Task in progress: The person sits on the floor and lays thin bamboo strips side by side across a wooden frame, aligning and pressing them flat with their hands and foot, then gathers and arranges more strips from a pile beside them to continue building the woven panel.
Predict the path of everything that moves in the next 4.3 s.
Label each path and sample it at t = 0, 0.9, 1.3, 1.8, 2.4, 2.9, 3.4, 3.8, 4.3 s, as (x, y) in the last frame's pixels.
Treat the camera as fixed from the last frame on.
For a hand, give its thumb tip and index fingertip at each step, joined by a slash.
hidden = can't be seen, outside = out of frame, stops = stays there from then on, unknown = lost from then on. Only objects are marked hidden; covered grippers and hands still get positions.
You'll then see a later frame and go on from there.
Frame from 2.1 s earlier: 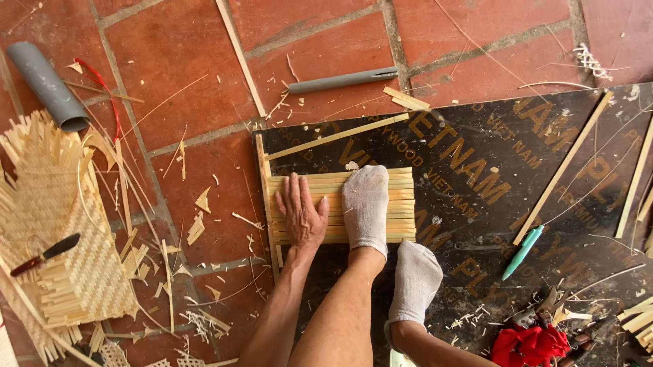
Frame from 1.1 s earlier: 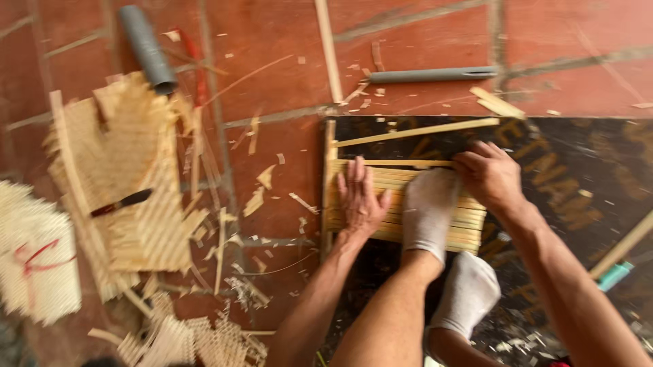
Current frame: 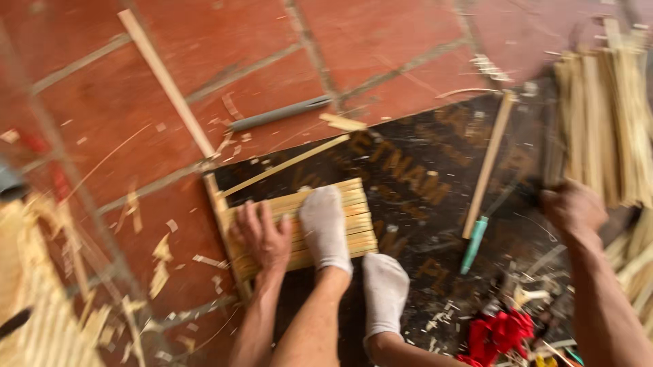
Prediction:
long thin bamboo guide strip: (286, 165) (286, 165) (286, 165) (286, 165) (286, 165) (286, 165) (286, 165) (286, 165) (278, 154)
thin bamboo strip: hidden (286, 177) (286, 186) (286, 192) hidden hidden hidden hidden hidden
left hand: (284, 217)/(263, 203) (284, 206)/(259, 190) (284, 212)/(257, 194) (303, 254)/(276, 225) (289, 237)/(262, 215) (289, 221)/(260, 198) (278, 203)/(248, 187) (276, 206)/(245, 190) (272, 204)/(240, 188)
right hand: (543, 194)/(549, 192) (336, 159)/(328, 158) (339, 177)/(334, 169) (342, 209)/(337, 187) (344, 209)/(337, 186) (562, 190)/(571, 179) unknown

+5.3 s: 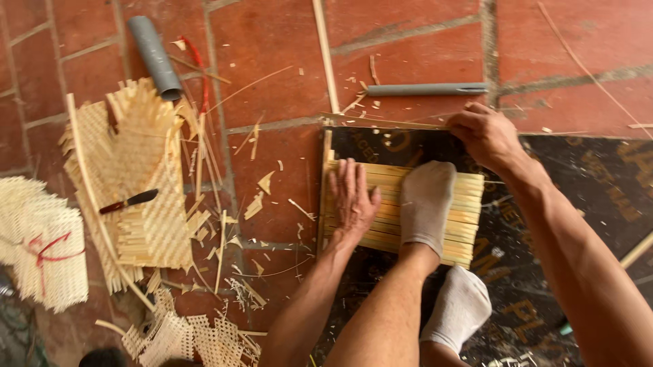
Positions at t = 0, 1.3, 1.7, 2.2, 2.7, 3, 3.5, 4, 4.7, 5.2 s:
teal pen: (566, 329) (566, 329) (566, 329) (566, 329) (566, 329) (566, 329) (566, 329) (594, 342) (521, 259) (493, 227)
long flat bamboo measuring stick: (637, 251) (637, 251) outside (532, 238) (498, 254) (492, 264) (484, 258) (477, 257) (472, 244) (462, 234)
long thin bamboo guide strip: (393, 123) (403, 168) hidden hidden hidden hidden hidden hidden hidden hidden
left hand: (378, 188)/(359, 163) (377, 192)/(358, 164) (392, 199)/(380, 173) (450, 212)/(456, 181) (443, 223)/(456, 183) (443, 227)/(456, 183) (437, 244)/(451, 181) (442, 245)/(456, 180) (446, 243)/(461, 180) (441, 210)/(460, 177)
right hand: (452, 134)/(452, 128) (499, 172)/(502, 171) (612, 288)/(623, 300) (484, 291)/(484, 285) (437, 291)/(446, 293) (436, 306)/(445, 309) (439, 305)/(444, 309) (582, 320)/(603, 336) (499, 249)/(506, 242) (476, 220)/(484, 210)

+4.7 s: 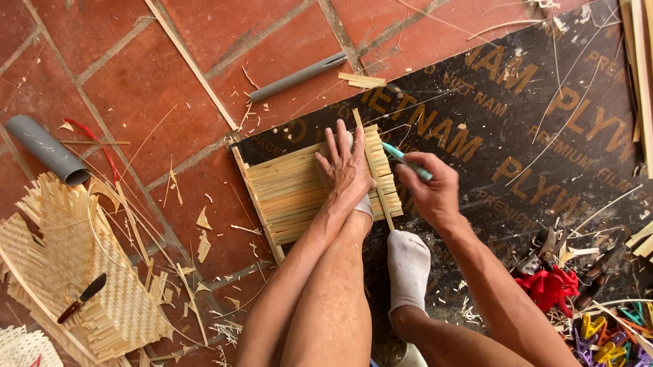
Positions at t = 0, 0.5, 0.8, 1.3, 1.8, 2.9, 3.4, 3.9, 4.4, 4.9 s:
teal pen: (406, 161) (380, 148) (391, 189) (403, 227) (388, 111) (531, 160) stops
long flat bamboo measuring stick: (373, 170) (372, 168) (373, 167) (374, 168) (373, 167) (513, 114) stops
bunch of thin bamboo strips: (316, 186) (316, 186) (316, 186) (316, 186) (316, 186) (316, 186) (314, 184) (314, 195) (313, 199) (315, 202)
long thin bamboo guide strip: hidden hidden hidden hidden hidden hidden (290, 144) (300, 159) stops
left hand: (374, 184)/(359, 125) (359, 159)/(359, 123) (363, 170)/(358, 125) (368, 180)/(358, 126) (373, 180)/(357, 123) (326, 251)/(307, 235) (330, 236)/(308, 219) (332, 237)/(311, 221) (326, 254)/(306, 238) (325, 254)/(304, 239)
right hand: (403, 166)/(406, 157) (377, 151)/(379, 140) (389, 190)/(390, 183) (401, 226)/(403, 219) (376, 110)/(387, 119) (441, 142)/(434, 130) (370, 144)/(355, 125) (365, 170)/(358, 154) (370, 194)/(349, 167) (362, 206)/(366, 199)

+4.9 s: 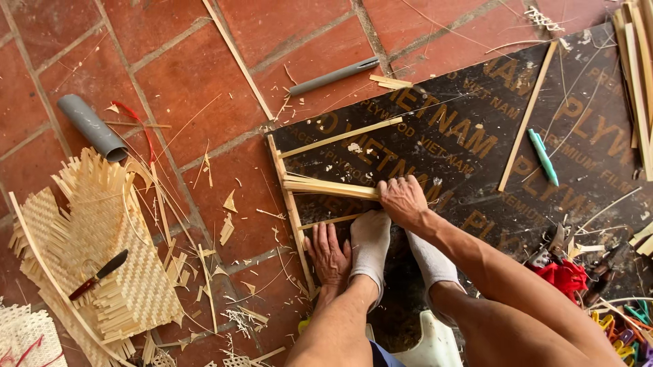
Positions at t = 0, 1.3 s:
bunch of thin bamboo strips: (342, 189) outside
left hand: (347, 240)/(330, 222) (342, 254)/(325, 236)
right hand: (386, 194)/(390, 188) outside

